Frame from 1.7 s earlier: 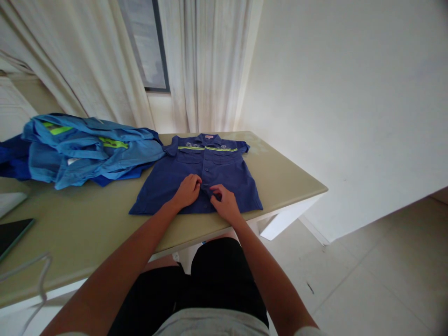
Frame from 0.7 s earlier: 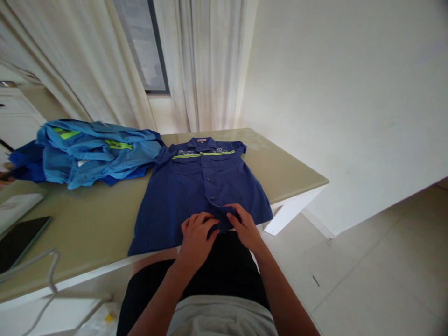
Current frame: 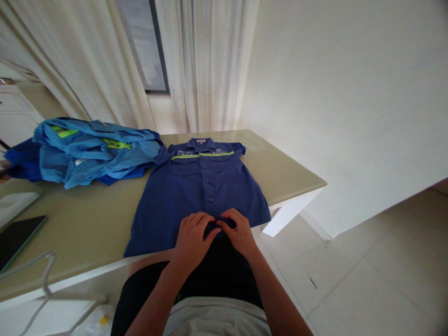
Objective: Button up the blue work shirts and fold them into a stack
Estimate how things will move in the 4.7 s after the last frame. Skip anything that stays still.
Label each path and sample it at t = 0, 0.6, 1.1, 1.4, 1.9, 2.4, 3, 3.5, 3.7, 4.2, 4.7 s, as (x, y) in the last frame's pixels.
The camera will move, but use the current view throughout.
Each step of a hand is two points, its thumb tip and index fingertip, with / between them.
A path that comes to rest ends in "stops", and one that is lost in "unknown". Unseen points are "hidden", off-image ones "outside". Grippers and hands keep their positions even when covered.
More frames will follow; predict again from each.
left hand: (214, 226)/(213, 220) (198, 193)/(196, 189) (158, 161)/(154, 155) (137, 157)/(136, 152) (154, 156)/(145, 152) (138, 153)/(130, 150) (184, 158)/(179, 154) (183, 158)/(179, 156) (182, 150)/(176, 153) (193, 149)/(190, 147) (195, 150)/(191, 145)
right hand: (219, 221)/(218, 221) (214, 203)/(214, 191) (224, 184)/(225, 173) (224, 184)/(225, 173) (224, 184)/(225, 173) (224, 183)/(225, 173) (224, 183)/(226, 174) (223, 156)/(229, 150) (225, 155)/(234, 150) (223, 152)/(232, 151) (209, 149)/(214, 145)

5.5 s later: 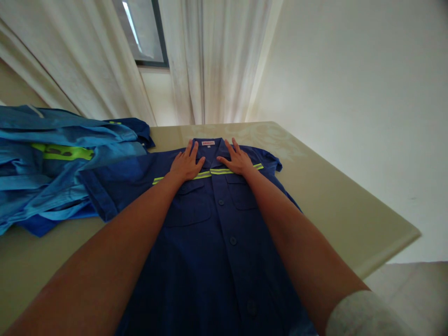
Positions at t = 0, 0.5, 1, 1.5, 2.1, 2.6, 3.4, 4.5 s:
left hand: (205, 158)/(196, 143) (200, 149)/(197, 152) (206, 154)/(198, 145) (204, 151)/(195, 142) (193, 152)/(197, 147) (197, 154)/(201, 153) (184, 157)/(191, 156) (223, 167)/(224, 156)
right hand: (218, 158)/(226, 141) (217, 150)/(223, 150) (213, 156)/(220, 144) (212, 157)/(219, 142) (224, 149)/(226, 135) (226, 152)/(224, 139) (231, 154)/(226, 150) (219, 155)/(226, 147)

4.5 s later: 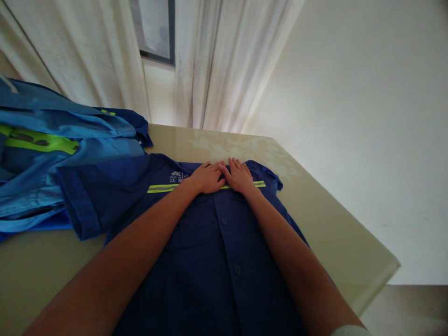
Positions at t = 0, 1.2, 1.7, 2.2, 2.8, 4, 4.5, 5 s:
navy work shirt with yellow reflective stripe: (218, 259) hidden (210, 271) (215, 248) (207, 249) (209, 256) (201, 253) (200, 252)
right hand: (223, 166)/(230, 158) (209, 175)/(214, 165) (209, 174)/(214, 165) (209, 174)/(215, 165) (279, 178)/(284, 172) (270, 166)/(274, 167) (257, 173)/(262, 163) (235, 177)/(239, 164)

